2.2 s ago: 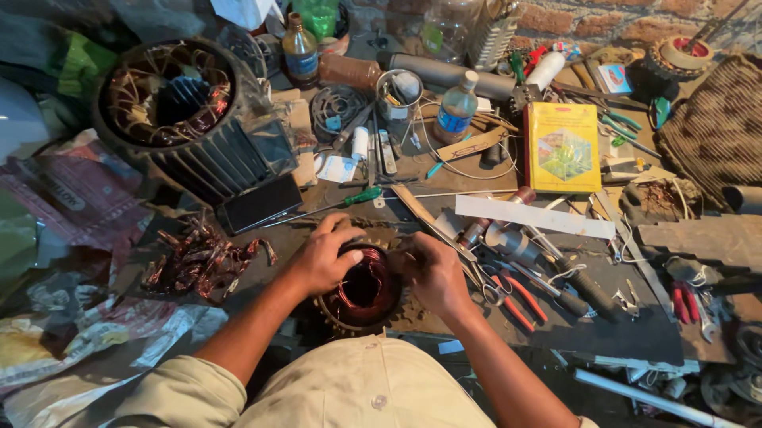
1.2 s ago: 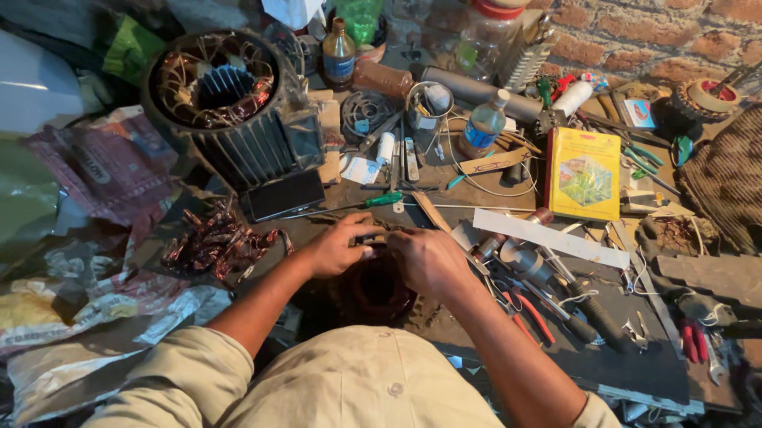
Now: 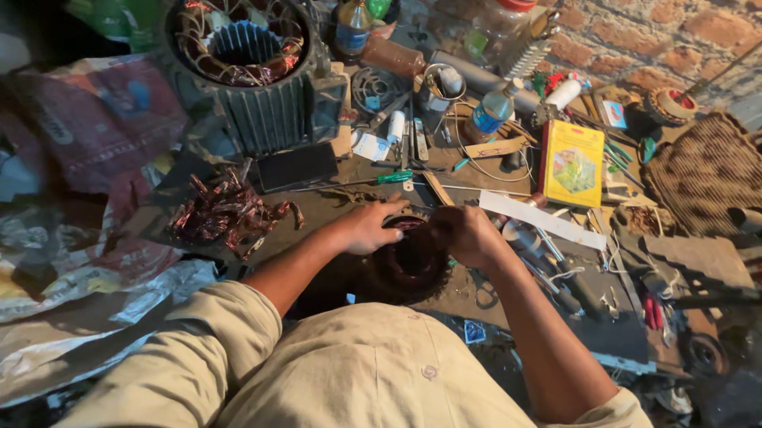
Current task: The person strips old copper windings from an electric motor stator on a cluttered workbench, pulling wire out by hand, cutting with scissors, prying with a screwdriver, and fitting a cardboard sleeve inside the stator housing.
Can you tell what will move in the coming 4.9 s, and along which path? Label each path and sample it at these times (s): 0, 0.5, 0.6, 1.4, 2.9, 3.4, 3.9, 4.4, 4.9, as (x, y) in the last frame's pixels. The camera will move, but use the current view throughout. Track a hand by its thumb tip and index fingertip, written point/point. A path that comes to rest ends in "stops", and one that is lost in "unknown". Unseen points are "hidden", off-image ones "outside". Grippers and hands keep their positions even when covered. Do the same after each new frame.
small motor stator with copper windings: (407, 259) (417, 258) (418, 257) (409, 254) (423, 259) (415, 259) (410, 264) (397, 250) (389, 249)
left hand: (400, 236)/(408, 199) (420, 230)/(421, 196) (421, 228)/(424, 193) (414, 216)/(415, 199) (446, 227)/(428, 192) (440, 231)/(418, 198) (432, 237)/(429, 220) (383, 211)/(393, 186) (375, 237)/(371, 183)
right hand: (436, 234)/(432, 226) (443, 232)/(441, 223) (442, 230)/(440, 223) (413, 217)/(417, 212) (446, 231)/(450, 227) (434, 231)/(441, 228) (423, 241)/(420, 236) (450, 244)/(454, 234) (399, 257)/(432, 226)

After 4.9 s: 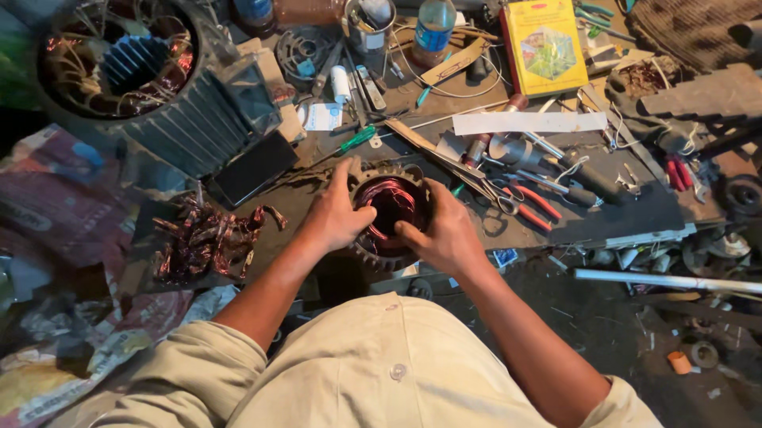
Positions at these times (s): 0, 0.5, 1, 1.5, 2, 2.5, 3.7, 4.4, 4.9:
small motor stator with copper windings: (388, 218) (388, 221) (389, 221) (393, 212) (394, 206) (380, 225) (384, 195) (390, 213) (390, 219)
left hand: (371, 210)/(347, 157) (366, 213)/(335, 155) (364, 213)/(336, 156) (362, 214)/(345, 166) (356, 226)/(344, 187) (349, 246)/(335, 202) (369, 224)/(350, 181) (368, 213)/(344, 159) (367, 205)/(343, 147)
right hand: (400, 224)/(422, 179) (391, 209)/(407, 190) (393, 211)/(405, 184) (390, 231)/(406, 204) (395, 248)/(404, 212) (405, 274)/(405, 240) (391, 238)/(400, 202) (396, 200)/(405, 181) (390, 195)/(402, 174)

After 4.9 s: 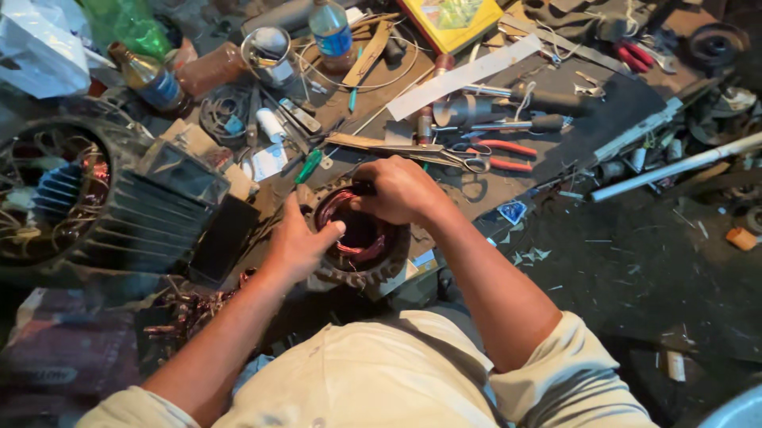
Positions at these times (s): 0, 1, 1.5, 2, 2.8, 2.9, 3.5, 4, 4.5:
small motor stator with copper windings: (358, 232) (341, 227) (341, 227) (341, 227) (356, 231) (355, 233) (346, 255) (340, 260) (350, 244)
left hand: (340, 227)/(295, 183) (312, 224)/(311, 219) (280, 243)/(276, 247) (301, 262)/(277, 262) (339, 241)/(344, 221) (336, 247)/(341, 226) (334, 261)/(321, 280) (344, 264)/(341, 286) (360, 236)/(346, 262)
right hand: (356, 207)/(359, 182) (539, 98)/(561, 64) unknown

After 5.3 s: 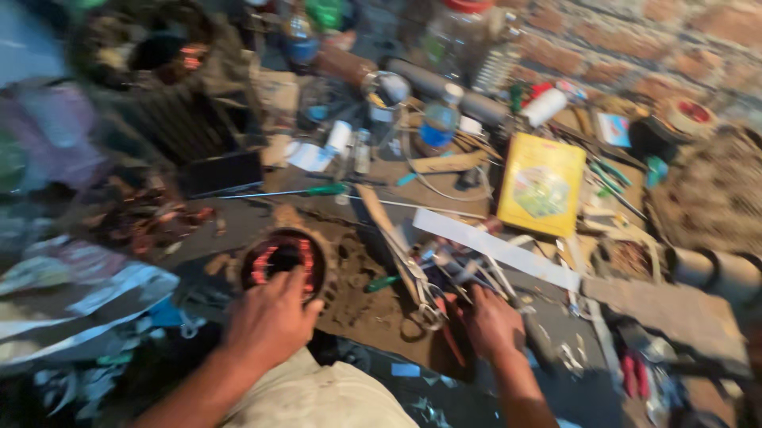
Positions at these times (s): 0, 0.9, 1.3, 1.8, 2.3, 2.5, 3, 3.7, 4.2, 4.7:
small red-headed mallet with steel handle: (470, 297) (403, 253) (394, 260) (376, 259) (359, 273) (386, 260) (399, 272) (349, 283) (381, 276) (357, 302)
left hand: (318, 305)/(301, 267) (329, 306)/(312, 272) (323, 306)/(309, 272) (318, 311)/(310, 274) (322, 303)/(312, 270) (324, 289)/(312, 280) (316, 278)/(310, 285) (312, 278)/(309, 288) (315, 279)/(308, 291) (300, 295)/(298, 291)
right hand: (462, 308)/(470, 292) (422, 297)/(414, 262) (416, 300)/(406, 262) (410, 300)/(392, 263) (402, 304)/(386, 266) (411, 302)/(403, 266) (401, 319)/(401, 284) (391, 318)/(373, 281) (396, 316)/(389, 280) (395, 336)/(384, 301)

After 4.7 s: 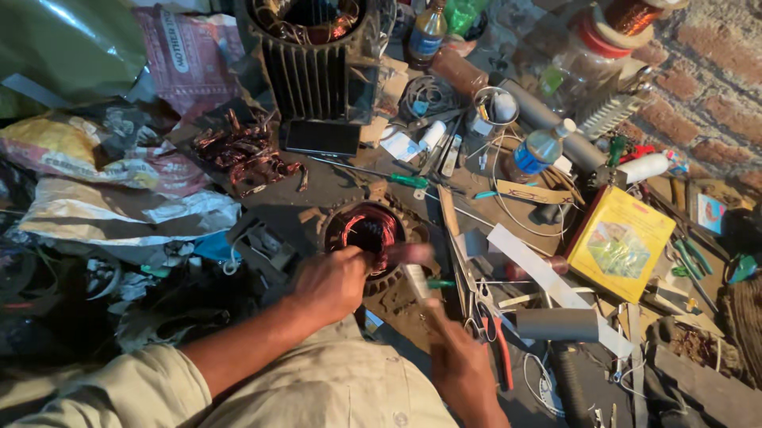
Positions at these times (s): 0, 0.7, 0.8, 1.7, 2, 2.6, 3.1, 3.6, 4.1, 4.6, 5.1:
small motor stator with copper windings: (369, 240) (366, 240) (371, 244) (374, 258) (375, 263) (373, 259) (373, 263) (375, 266) (374, 266) (376, 264) (370, 265)
small red-headed mallet with steel handle: (423, 295) (492, 281) (487, 286) (503, 314) stops
left hand: (366, 270)/(364, 266) (380, 247)/(380, 242) (382, 241)/(389, 234) (391, 237)/(400, 219) (396, 242)/(403, 233) (394, 242)/(403, 236) (394, 245)/(399, 234) (393, 243)/(399, 233) (395, 244)/(399, 233) (396, 244)/(402, 231) (400, 246)/(407, 230)
right hand: (442, 339)/(444, 303) (495, 318)/(502, 289) (492, 317)/(501, 291) (399, 261)/(407, 256) (397, 259)/(407, 256) (382, 268)/(387, 245) (400, 268)/(406, 257) (404, 265)/(407, 269) (403, 267)/(407, 261) (401, 261)/(405, 255) (392, 277)/(399, 249)

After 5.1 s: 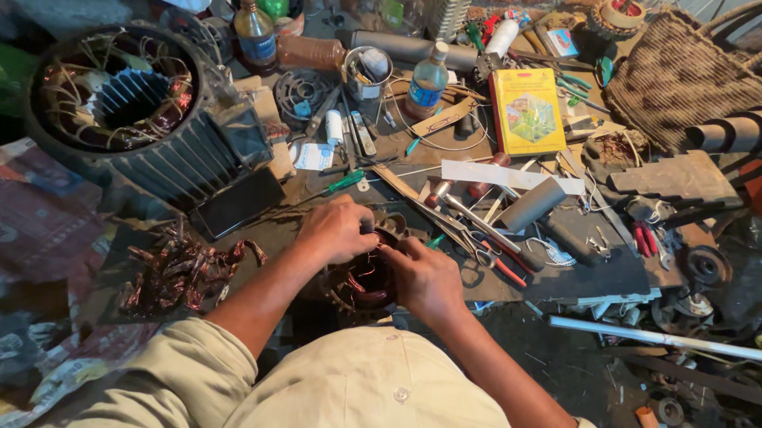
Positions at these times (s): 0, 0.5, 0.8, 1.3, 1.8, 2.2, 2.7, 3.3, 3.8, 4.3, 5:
small motor stator with copper windings: (367, 276) (364, 274) (364, 276) (369, 271) (366, 270) (366, 270) (362, 263) (364, 268) (362, 265) (358, 273) (356, 289)
left hand: (376, 241)/(370, 223) (373, 239)/(366, 227) (374, 241)/(366, 223) (367, 235)/(362, 226) (369, 243)/(364, 211) (368, 246)/(368, 221) (345, 255)/(343, 197) (350, 261)/(343, 197) (353, 252)/(352, 209) (352, 253)/(346, 217) (333, 280)/(332, 241)
right hand: (393, 271)/(382, 247) (397, 268)/(382, 243) (393, 273)/(379, 242) (398, 265)/(390, 237) (383, 265)/(379, 244) (387, 262)/(380, 244) (376, 267)/(396, 221) (376, 258)/(389, 225) (373, 256)/(386, 224) (366, 262)/(385, 228) (405, 281)/(415, 278)

